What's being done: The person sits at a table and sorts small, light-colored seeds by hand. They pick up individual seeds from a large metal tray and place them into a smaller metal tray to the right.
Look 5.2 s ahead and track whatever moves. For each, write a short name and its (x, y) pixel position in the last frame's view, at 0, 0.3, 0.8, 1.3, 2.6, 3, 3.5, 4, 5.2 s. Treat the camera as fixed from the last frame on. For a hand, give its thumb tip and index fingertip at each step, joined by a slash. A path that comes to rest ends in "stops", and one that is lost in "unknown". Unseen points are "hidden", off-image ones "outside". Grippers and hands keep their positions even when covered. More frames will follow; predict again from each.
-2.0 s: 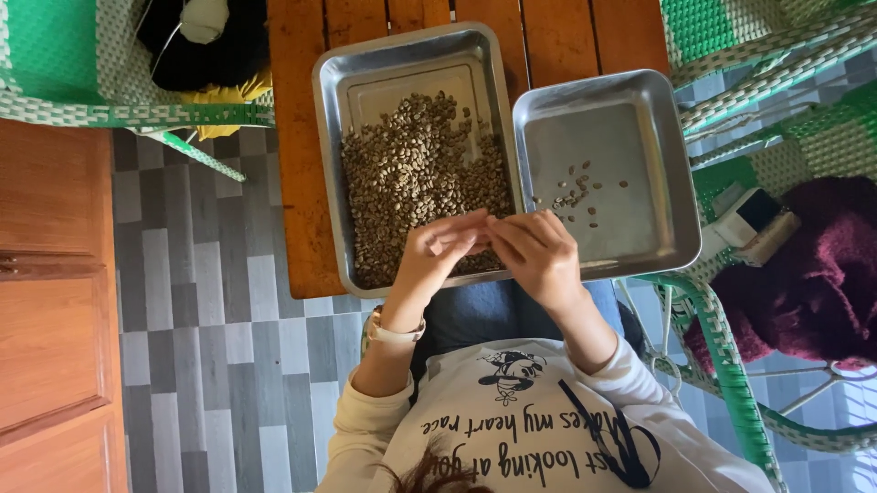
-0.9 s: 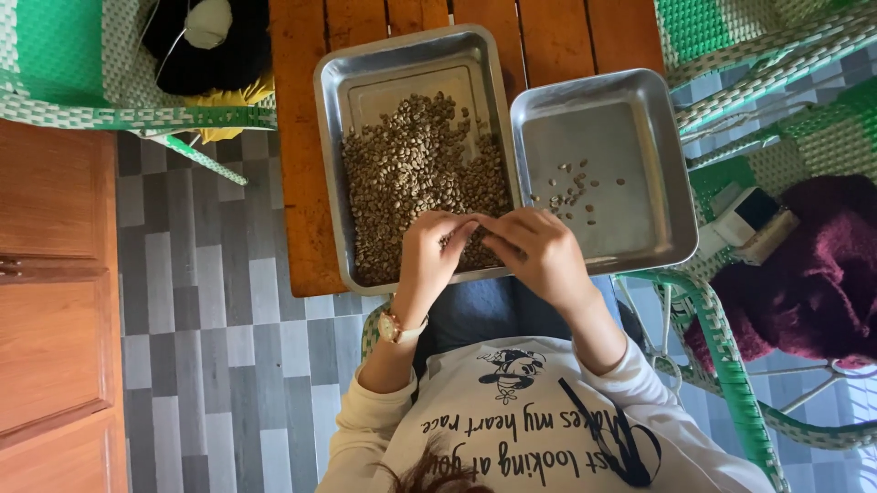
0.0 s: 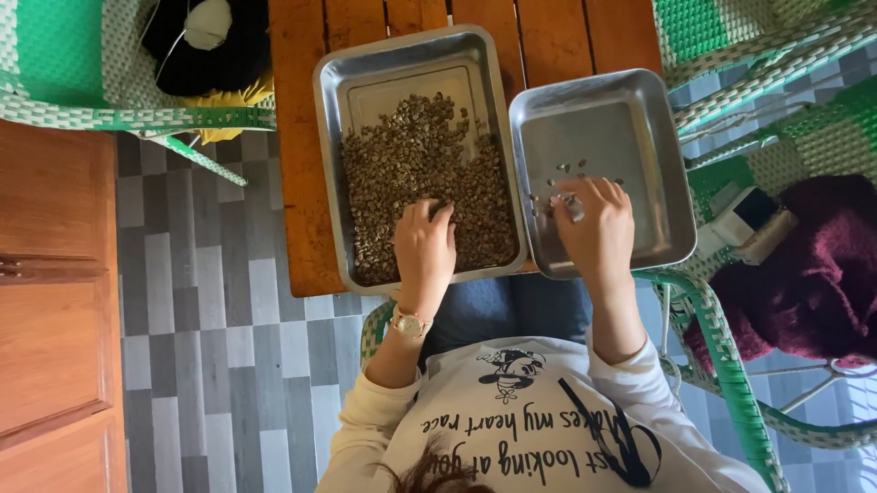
small light-colored seed: hidden hidden (465, 224) (475, 218) (500, 217) (502, 219) (570, 185) hidden hidden
left hand: (452, 224)/(449, 210) (450, 222)/(451, 217) (474, 228)/(480, 226) (471, 229)/(481, 214) (491, 241)/(504, 205) (492, 238)/(499, 212) (453, 230)/(448, 212) (448, 217)/(448, 214) (482, 256)/(480, 239)
right hand: (557, 202)/(561, 188) (531, 210)/(532, 196) (477, 233)/(469, 228) (479, 225)/(473, 222) (503, 213)/(499, 218) (507, 215)/(508, 218) (574, 190)/(578, 185) (536, 203)/(538, 198) (481, 247)/(483, 248)

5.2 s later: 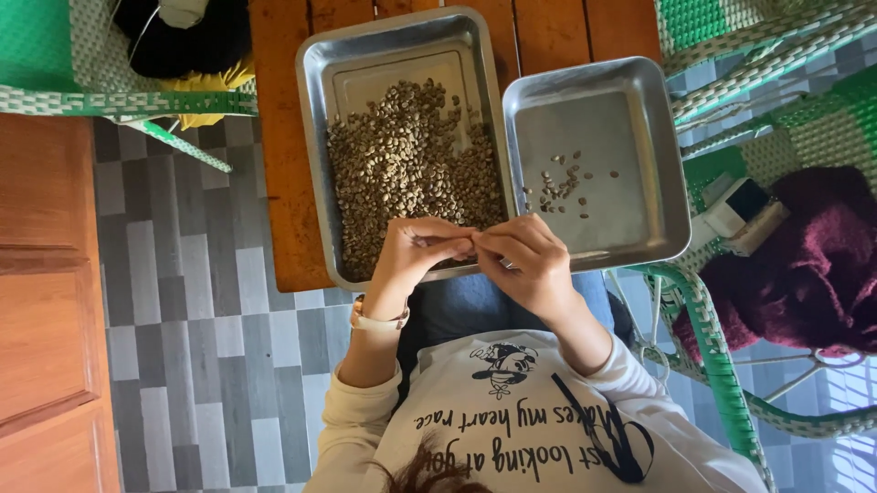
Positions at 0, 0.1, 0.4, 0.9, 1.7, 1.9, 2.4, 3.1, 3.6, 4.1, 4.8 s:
small light-colored seed: hidden hidden (452, 212) (477, 223) (456, 254) (455, 256) (458, 256) (478, 255) (561, 189) hidden hidden
left hand: (476, 249)/(474, 231) (476, 245)/(473, 229) (452, 218)/(447, 210) (471, 234)/(465, 221) (462, 274)/(461, 236) (458, 272)/(463, 232) (455, 265)/(461, 211) (478, 251)/(487, 217) (441, 224)/(432, 204) (430, 213)/(431, 212) (429, 205)/(432, 203)
right hand: (475, 240)/(476, 242) (477, 236)/(479, 235) (560, 193)/(556, 192) (486, 224)/(481, 214) (457, 269)/(456, 266) (455, 270)/(455, 264) (462, 267)/(458, 267) (483, 263)/(479, 261) (564, 194)/(563, 188) (485, 220)/(480, 210) (459, 228)/(458, 224)

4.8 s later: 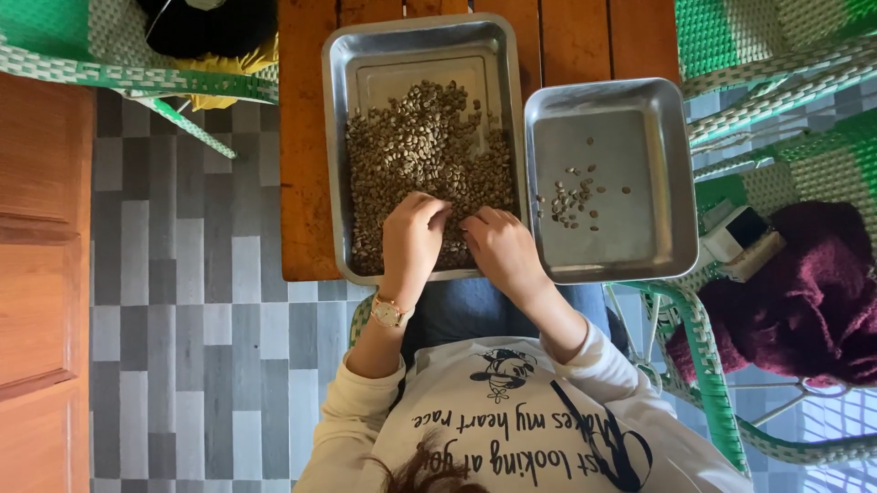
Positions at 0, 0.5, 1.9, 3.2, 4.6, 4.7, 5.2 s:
small light-colored seed: hidden (466, 212) (477, 198) (497, 213) (577, 209) hidden hidden
left hand: (445, 207)/(447, 205) (455, 211)/(464, 208) (473, 224)/(476, 191) (494, 238)/(498, 196) (443, 216)/(447, 215) (444, 215)/(449, 212) (481, 241)/(477, 225)
right hand: (469, 233)/(469, 229) (472, 220)/(467, 215) (482, 208)/(477, 197) (493, 211)/(496, 207) (582, 216)/(590, 209) (579, 215)/(588, 202) (488, 249)/(486, 231)

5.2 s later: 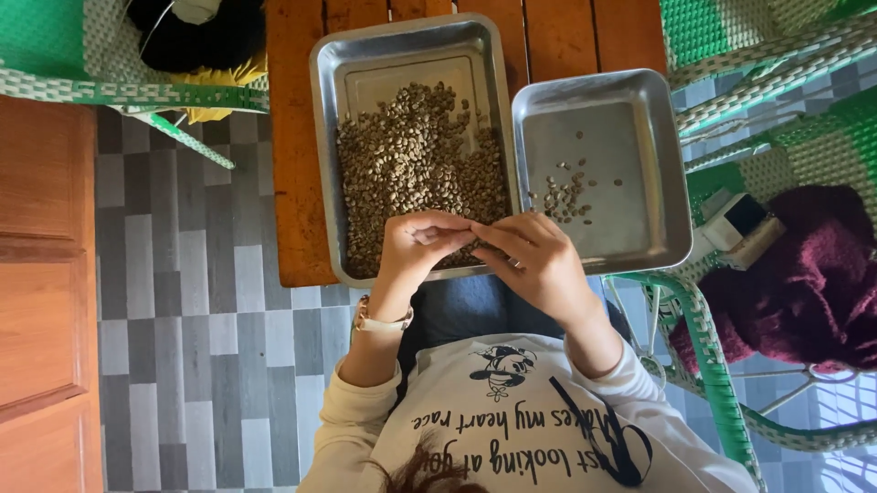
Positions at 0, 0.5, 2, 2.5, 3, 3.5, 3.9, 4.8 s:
small light-colored seed: (473, 229) (475, 232) (482, 232) (494, 239) (595, 206) hidden hidden hidden
left hand: (472, 238)/(468, 223) (480, 246)/(474, 228) (472, 238)/(491, 198) (486, 247)/(506, 212) (448, 222)/(444, 199) (439, 211)/(445, 211) (442, 205)/(446, 207) (453, 217)/(444, 206)
right hand: (479, 246)/(476, 228) (473, 242)/(471, 227) (484, 229)/(484, 224) (490, 237)/(499, 237) (595, 210)/(596, 204) (565, 223)/(563, 213) (473, 227)/(471, 221) (451, 218)/(450, 206)

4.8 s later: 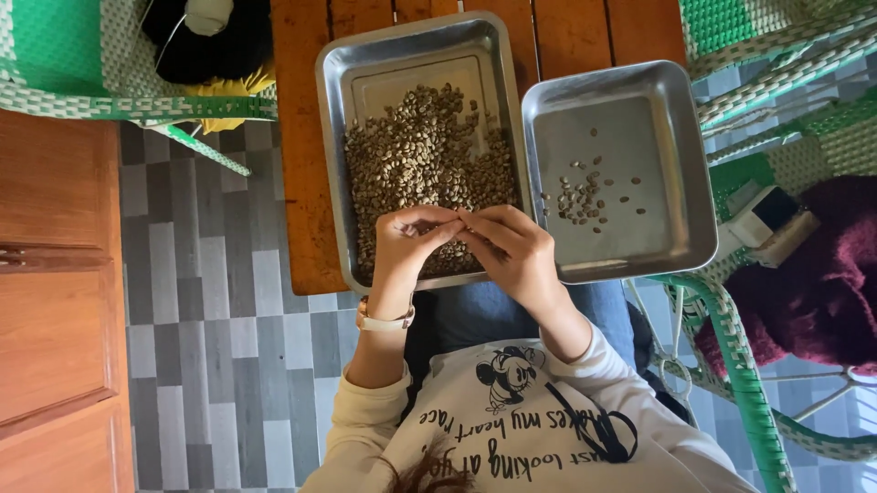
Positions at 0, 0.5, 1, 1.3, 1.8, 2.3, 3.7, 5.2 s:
small light-colored seed: (460, 219) (460, 239) (464, 240) (469, 222) (474, 214) (468, 217) (563, 189) hidden
left hand: (464, 225)/(454, 214) (465, 239)/(454, 232) (466, 240)/(455, 213) (469, 222)/(458, 205) (470, 222)/(474, 210) (464, 223)/(471, 219) (453, 219)/(446, 200) (458, 228)/(443, 225)
right hand: (462, 227)/(460, 215) (457, 244)/(459, 238) (461, 244)/(462, 240) (468, 226)/(472, 220) (475, 211)/(475, 205) (474, 220)/(472, 216) (566, 191)/(569, 191) (502, 218)/(503, 209)

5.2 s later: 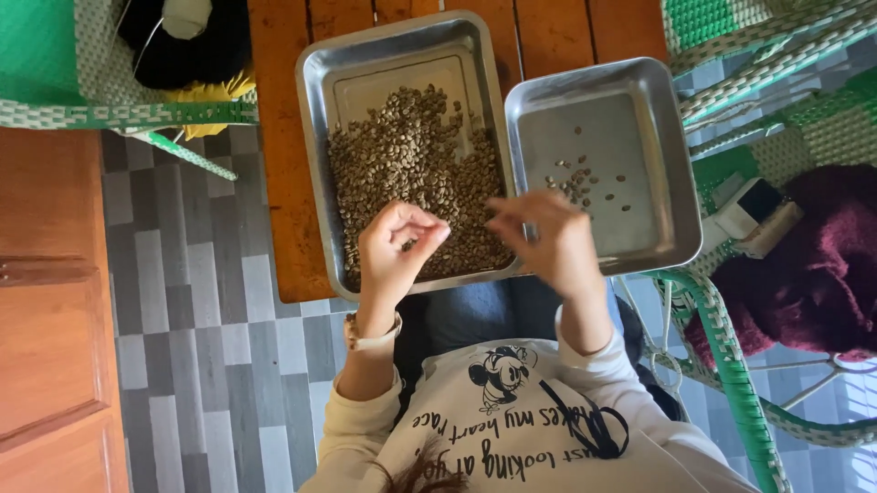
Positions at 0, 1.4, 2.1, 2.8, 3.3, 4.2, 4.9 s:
small light-colored seed: hidden hidden hidden (464, 238) (466, 238) (492, 231) (557, 184)
left hand: (446, 229)/(431, 227) (438, 227)/(431, 207) (424, 209)/(428, 210) (470, 248)/(460, 233) (473, 242)/(465, 238) (463, 240)/(458, 236) (447, 232)/(442, 215)
right hand: (491, 217)/(491, 208) (534, 196)/(535, 191) (536, 210)/(538, 200) (459, 244)/(459, 233) (466, 244)/(463, 242) (487, 237)/(496, 238) (564, 190)/(562, 183)

